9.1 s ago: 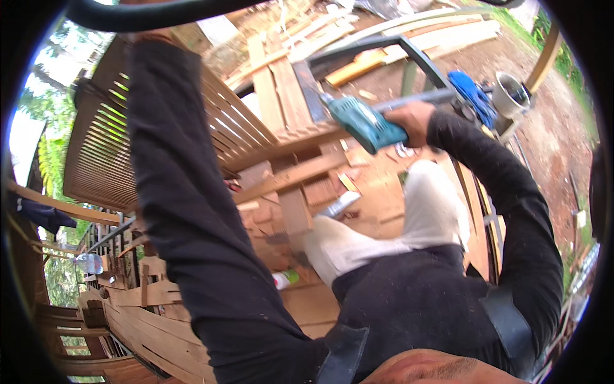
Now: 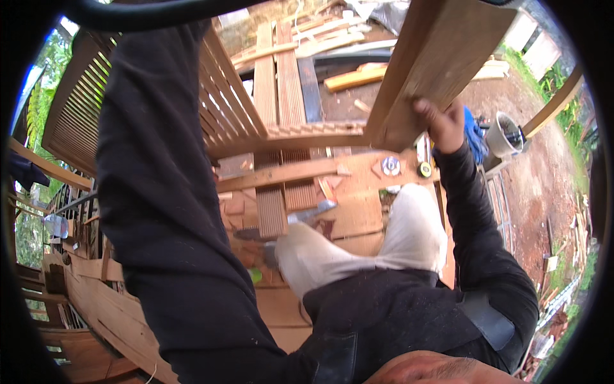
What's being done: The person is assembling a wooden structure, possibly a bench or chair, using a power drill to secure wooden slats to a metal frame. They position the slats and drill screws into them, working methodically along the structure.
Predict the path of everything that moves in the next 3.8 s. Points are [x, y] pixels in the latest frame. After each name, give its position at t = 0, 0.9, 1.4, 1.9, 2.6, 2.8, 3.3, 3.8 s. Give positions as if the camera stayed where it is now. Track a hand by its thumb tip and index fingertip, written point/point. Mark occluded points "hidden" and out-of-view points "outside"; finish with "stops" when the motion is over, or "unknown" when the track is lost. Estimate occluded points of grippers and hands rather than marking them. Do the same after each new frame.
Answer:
wide thick wooden board: [436, 62] [381, 79] [376, 53] [372, 45] [367, 37] [369, 38] [359, 34] [365, 34]
right hand: [412, 108]/[412, 84] [395, 120]/[388, 93] [377, 96]/[371, 72] [374, 95]/[367, 69] [362, 87]/[361, 60] [368, 87]/[361, 62] [359, 78]/[353, 54] [367, 87]/[363, 60]

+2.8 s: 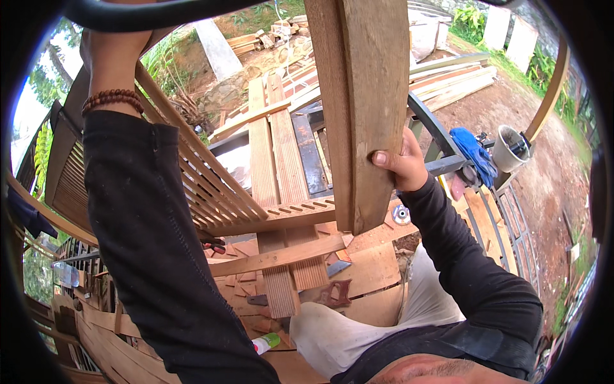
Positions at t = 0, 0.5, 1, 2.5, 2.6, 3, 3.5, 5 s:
wide thick wooden board: [365, 94] [353, 92] [360, 90] [337, 90] [326, 93] [359, 112] [351, 92] [494, 131]
left hand: outside outside/[131, 6] outside stops
right hand: [371, 158]/[360, 123] [360, 151]/[349, 117] [371, 159]/[362, 121] [347, 152]/[342, 111] [336, 154]/[334, 111] [360, 143]/[355, 117] [358, 146]/[354, 110] [463, 182]/[468, 151]

